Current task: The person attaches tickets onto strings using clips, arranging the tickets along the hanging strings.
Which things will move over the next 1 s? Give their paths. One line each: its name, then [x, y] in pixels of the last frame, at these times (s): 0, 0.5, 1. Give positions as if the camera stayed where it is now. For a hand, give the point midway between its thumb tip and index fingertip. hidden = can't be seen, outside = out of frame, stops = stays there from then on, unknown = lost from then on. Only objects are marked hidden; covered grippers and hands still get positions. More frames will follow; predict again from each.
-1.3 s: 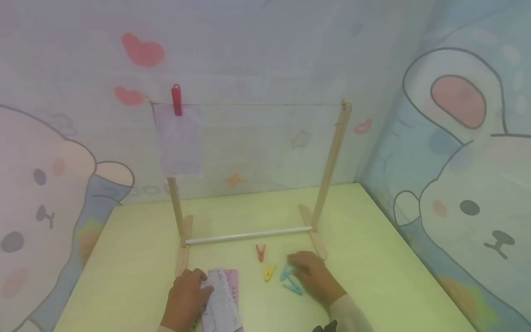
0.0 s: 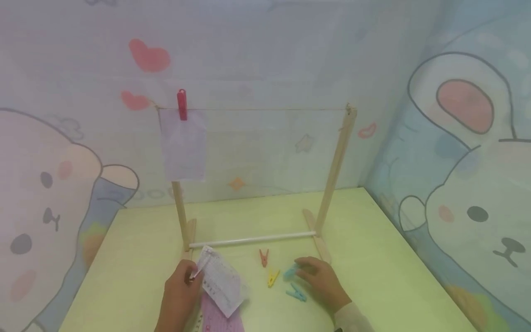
printed white ticket: [221, 281] [212, 270] [213, 180]
light blue clip: [290, 273] [289, 245] [260, 152]
left hand: [203, 265] [204, 241] [201, 164]
right hand: [292, 260] [291, 235] [263, 149]

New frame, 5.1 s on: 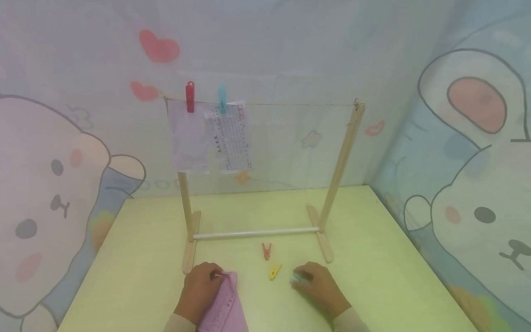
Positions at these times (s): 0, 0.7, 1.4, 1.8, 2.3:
printed pink ticket: [222, 304] [241, 285] [237, 265] [246, 210] [254, 158]
light blue clip: [298, 278] [298, 271] [301, 255] [298, 190] [277, 120]
left hand: [225, 269] [224, 257] [219, 241] [226, 191] [238, 134]
right hand: [289, 270] [292, 265] [298, 244] [300, 187] [281, 120]

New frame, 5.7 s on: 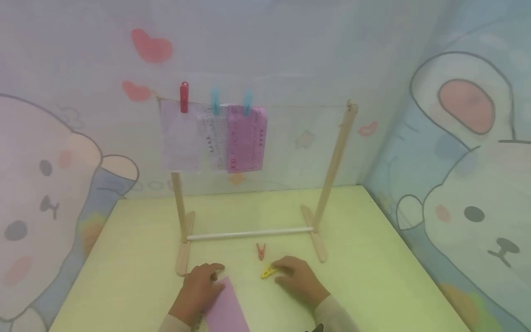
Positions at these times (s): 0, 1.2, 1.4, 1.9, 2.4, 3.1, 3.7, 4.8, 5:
plain pink ticket: [227, 309] [229, 300] [231, 291] [234, 279] [226, 262] [220, 249] [237, 212] [269, 148] [269, 147]
yellow clip: [268, 272] [269, 273] [269, 272] [269, 271] [270, 268] [270, 269] [293, 220] [285, 97] [283, 100]
left hand: [225, 270] [215, 271] [214, 268] [215, 262] [207, 254] [208, 254] [234, 223] [265, 166] [265, 165]
right hand: [271, 265] [273, 267] [273, 267] [273, 265] [273, 263] [274, 262] [297, 216] [291, 94] [288, 97]

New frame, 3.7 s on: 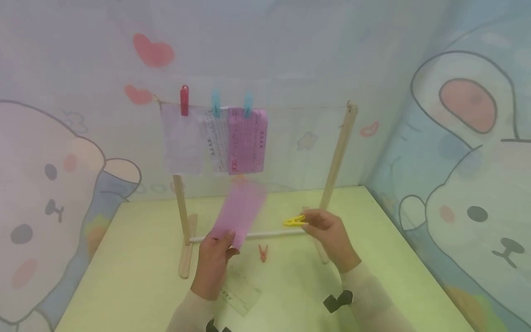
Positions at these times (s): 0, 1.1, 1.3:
plain pink ticket: [239, 214] [269, 150] [269, 149]
yellow clip: [295, 221] [285, 99] [283, 102]
left hand: [235, 225] [266, 168] [266, 167]
right hand: [298, 217] [290, 96] [288, 98]

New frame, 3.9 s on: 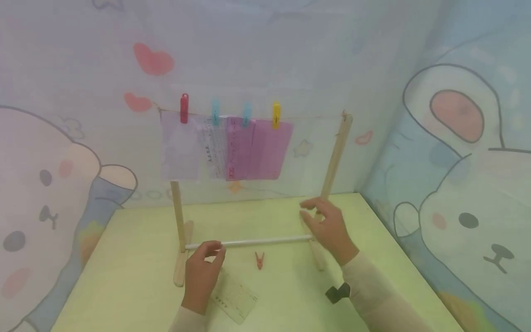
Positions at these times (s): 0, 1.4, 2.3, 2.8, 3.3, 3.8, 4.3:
pale yellow ticket: [234, 297] [233, 289] [239, 285] [258, 242] [290, 189] [306, 154] [312, 151]
red clip: [260, 260] [263, 254] [269, 258] [296, 216] [314, 146] [311, 114] [307, 113]
left hand: [225, 241] [218, 270] [221, 258] [239, 213] [271, 163] [288, 133] [292, 128]
right hand: [297, 206] [255, 249] [268, 249] [295, 212] [310, 146] [309, 114] [303, 113]

